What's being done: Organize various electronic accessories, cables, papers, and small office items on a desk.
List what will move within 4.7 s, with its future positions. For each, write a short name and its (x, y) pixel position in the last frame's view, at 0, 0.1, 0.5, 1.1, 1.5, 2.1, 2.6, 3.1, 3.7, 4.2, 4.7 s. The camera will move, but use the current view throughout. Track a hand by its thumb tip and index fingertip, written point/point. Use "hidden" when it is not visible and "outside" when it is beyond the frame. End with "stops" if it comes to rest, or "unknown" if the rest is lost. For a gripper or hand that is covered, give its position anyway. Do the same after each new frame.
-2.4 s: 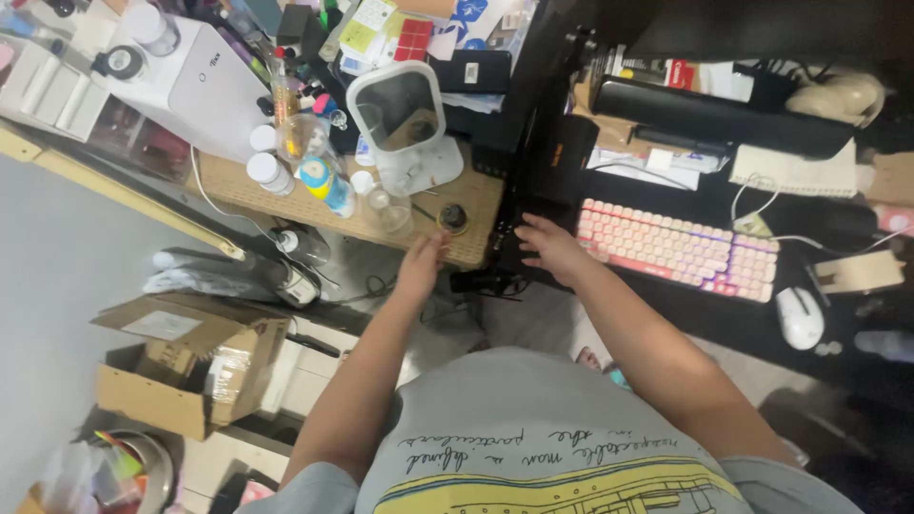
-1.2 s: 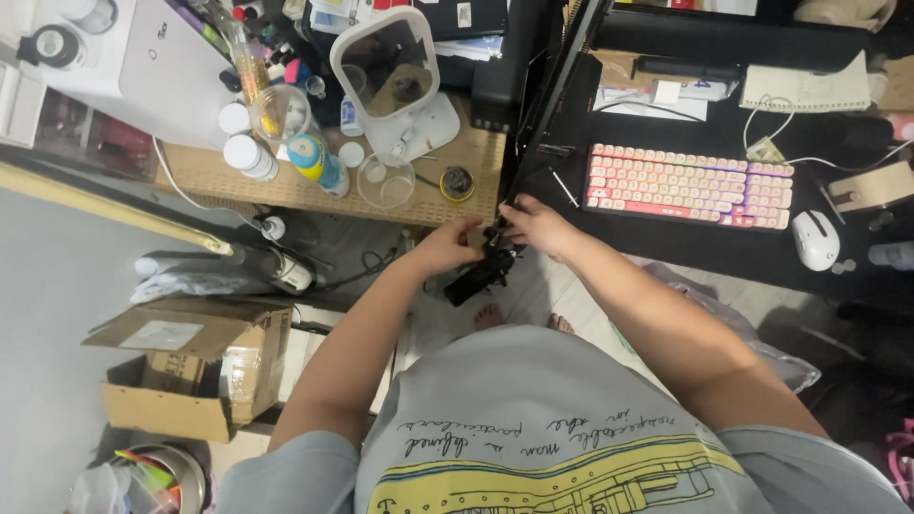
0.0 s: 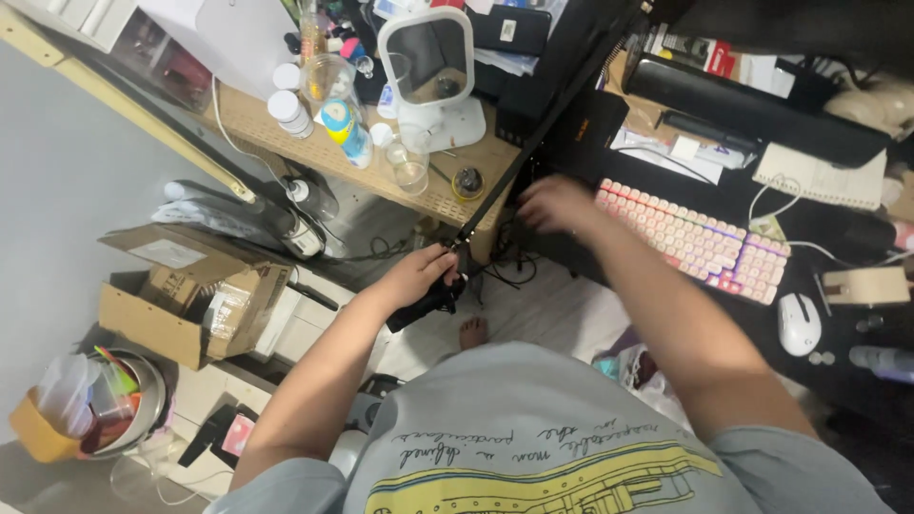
black microphone on boom arm: (423, 304) (422, 304) (423, 324) (333, 411) (277, 477) (277, 414) (289, 419) (294, 364) (299, 354) (293, 369) (307, 360)
left hand: (453, 258)/(450, 272) (451, 259)/(449, 275) (458, 279)/(455, 289) (420, 312)/(404, 333) (420, 320)/(395, 356) (403, 269)/(397, 296) (349, 230)/(376, 245) (190, 327)/(320, 262) (380, 339)/(310, 290) (369, 368)/(293, 329) (371, 377)/(303, 341)
right hand: (523, 209)/(518, 201) (562, 156)/(592, 132) (584, 91)/(595, 86) (577, 96)/(618, 54) (567, 100)/(605, 57) (521, 203)/(544, 186) (404, 317)/(363, 296) (405, 247)/(378, 222) (392, 273)/(373, 244) (390, 298)/(369, 271) (414, 197)/(406, 222)

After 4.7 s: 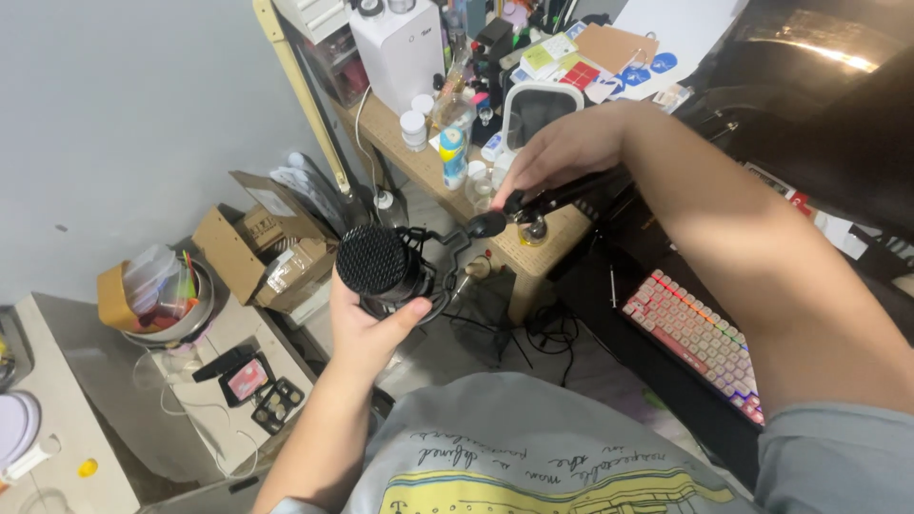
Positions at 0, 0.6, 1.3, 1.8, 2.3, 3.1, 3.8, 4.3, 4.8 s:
black microphone on boom arm: (383, 266) (375, 283) (336, 289) (386, 259) (514, 273) (558, 301) (577, 310) (589, 296) (614, 289)
left hand: (426, 303)/(387, 250) (420, 313)/(391, 273) (402, 313)/(363, 249) (462, 298)/(425, 202) (549, 306)/(547, 240) (578, 336)/(580, 264) (582, 343)/(574, 291) (595, 328)/(572, 287) (640, 289)/(601, 258)
right hand: (523, 185)/(500, 206) (510, 201)/(501, 217) (487, 203)/(460, 201) (537, 170)/(572, 195) (605, 201)/(614, 217) (612, 235)/(619, 241) (578, 287)/(587, 268) (640, 300)/(669, 276) (615, 344)/(640, 323)

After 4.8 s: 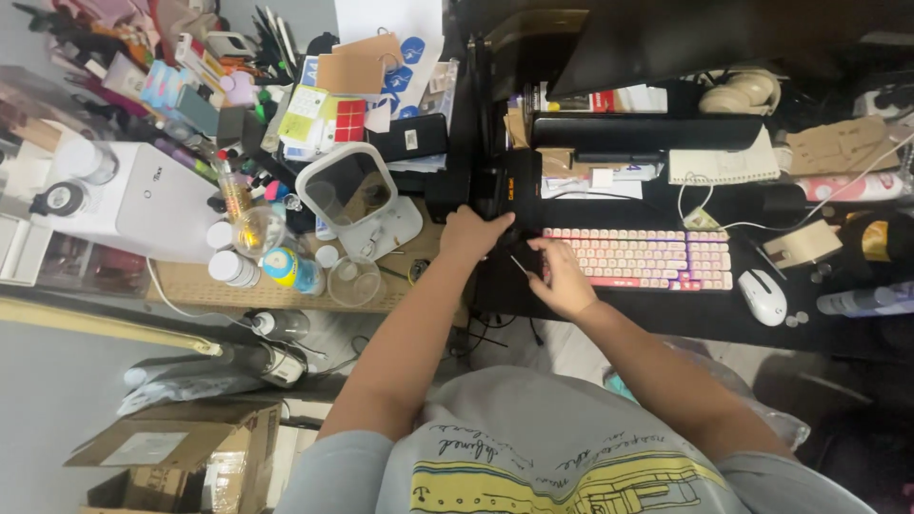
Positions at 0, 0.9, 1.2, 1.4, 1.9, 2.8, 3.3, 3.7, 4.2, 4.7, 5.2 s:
black microphone on boom arm: (503, 226) (517, 257) (516, 258) (503, 229) stops
clear plastic cup with small metal items: (257, 231) (257, 231) (257, 231) (257, 231) (257, 231) (257, 231) (257, 231) (259, 242) (271, 235) (254, 235) (163, 211)
empty clear plastic cup: (353, 281) (353, 281) (353, 281) (353, 281) (353, 281) (353, 281) (349, 287) (352, 293) (351, 288) (333, 287) (290, 291)
white tabletop mirror: (354, 197) (354, 197) (354, 197) (354, 197) (354, 197) (354, 197) (354, 197) (354, 197) (354, 197) (354, 197) (323, 206)
left hand: (512, 218)/(468, 216) (520, 240)/(488, 232) (512, 242)/(478, 231) (499, 247)/(468, 236) (393, 270)/(393, 266) (294, 339)/(280, 328) (217, 296)/(186, 282) (227, 281)/(188, 228) (242, 273)/(216, 213) (232, 271)/(204, 214) (144, 262)/(99, 184)
right hand: (532, 276)/(534, 243) (534, 303)/(539, 267) (534, 302)/(537, 268) (539, 298)/(544, 263) (522, 245)/(530, 221) (362, 316)/(341, 266) (331, 326)/(336, 249) (333, 326)/(333, 264) (336, 317)/(339, 259) (336, 320)/(334, 254) (268, 285)/(255, 223)

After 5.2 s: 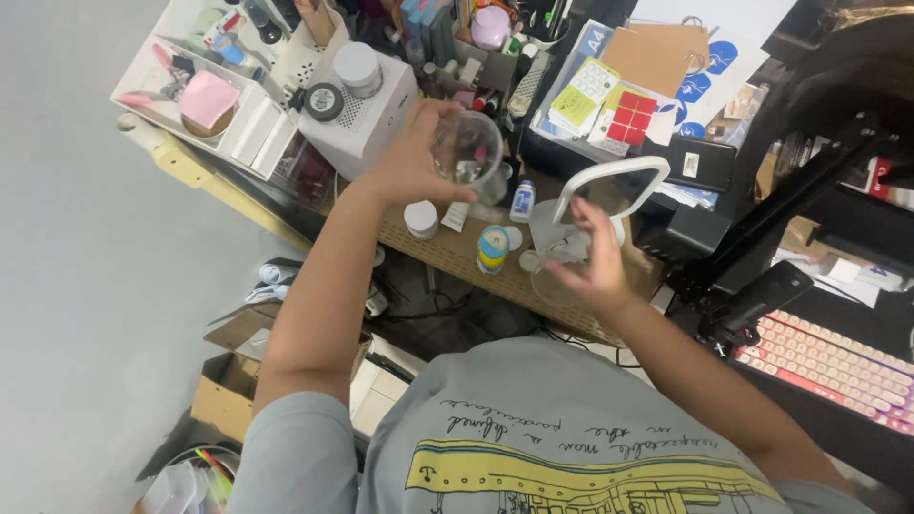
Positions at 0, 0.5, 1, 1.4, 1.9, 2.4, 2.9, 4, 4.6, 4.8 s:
clear plastic cup with small metal items: (467, 148) (359, 186) (368, 194) (364, 201) stops
white tabletop mirror: (606, 198) (620, 191) (623, 190) (621, 193) (617, 197) (593, 198) (600, 190) (552, 198) stops
blue and yellow bottle: (493, 248) (493, 248) (493, 248) (493, 248) (493, 248) (493, 248) (490, 240) (403, 239) stops
small dark jar with yellow rim: (615, 287) (615, 287) (615, 287) (615, 287) (615, 287) (615, 287) (615, 287) (578, 285) (558, 278) (556, 276)
left hand: (470, 202)/(457, 107) (387, 220)/(327, 158) (398, 213)/(333, 177) (394, 215)/(327, 185) (397, 217)/(317, 185) (423, 211)/(358, 174) (511, 272)/(505, 215) (548, 282)/(543, 223) (539, 303)/(560, 246) (545, 309)/(566, 251)
right hand: (544, 263)/(578, 200) (549, 222)/(581, 163) (561, 220)/(590, 167) (578, 220)/(607, 170) (574, 219)/(601, 165) (611, 203)/(619, 154) (628, 175)/(648, 155) (587, 305)/(598, 266) (574, 304)/(588, 266) (573, 299)/(595, 267)

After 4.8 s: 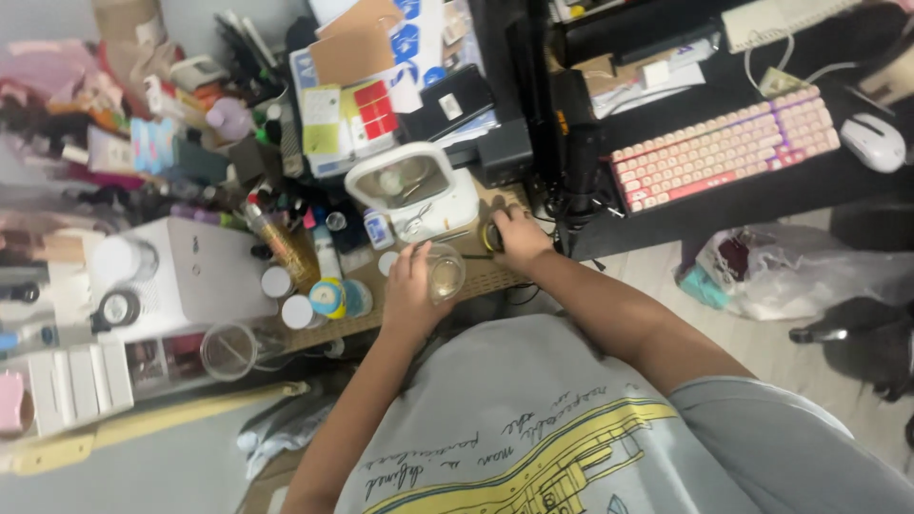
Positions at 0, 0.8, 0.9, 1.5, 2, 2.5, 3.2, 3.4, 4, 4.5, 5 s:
empty clear plastic cup: (441, 271) hidden hidden hidden hidden hidden hidden hidden (630, 360) stops
small dark jar with yellow rim: (493, 236) (648, 264) (718, 267) outside outside (902, 371) hidden hidden hidden hidden hidden
translucent plastic bag: (793, 274) (793, 274) (793, 274) (793, 274) (793, 274) outside outside outside (883, 356) stops
white charger with cable: (785, 79) (785, 79) (785, 79) (785, 79) (785, 79) (785, 79) (785, 79) (785, 79) (785, 79) outside outside
left hand: (452, 298)/(427, 242) (625, 282)/(619, 239) (681, 298)/(677, 256) (872, 362)/(875, 350) (852, 355)/(860, 351) (871, 341)/(885, 339) (889, 343)/outside (900, 363)/outside (771, 353)/(776, 346) (658, 267)/(661, 265) (678, 245)/(682, 242)
right hand: (495, 259)/(495, 218) (626, 293)/(631, 241) (681, 293)/(704, 244) (899, 355)/outside (901, 367)/outside (890, 370)/(908, 365) (892, 374)/outside (898, 356)/outside (824, 332)/(836, 334) outside (904, 137)/(904, 145)

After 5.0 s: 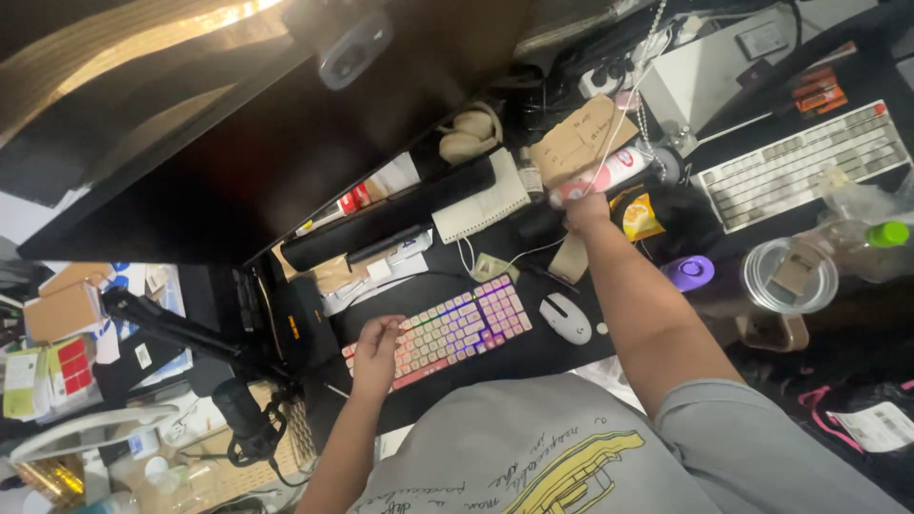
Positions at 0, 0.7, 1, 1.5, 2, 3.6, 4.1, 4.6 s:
white charger with cable: (571, 228) (575, 218) (567, 200) (528, 145) (525, 170) (617, 40) (628, 43) (691, 76)
left hand: (394, 325)/(402, 321) (397, 315)/(405, 312) (412, 305)/(415, 298) (507, 237)/(480, 185) (363, 256)/(361, 258) unknown
right hand: (564, 201)/(570, 207) (573, 197)/(580, 206) (573, 171)/(572, 173) (530, 139)/(526, 132) (668, 82)/(658, 74) (630, 7)/outside outside (668, 49)/(715, 36)

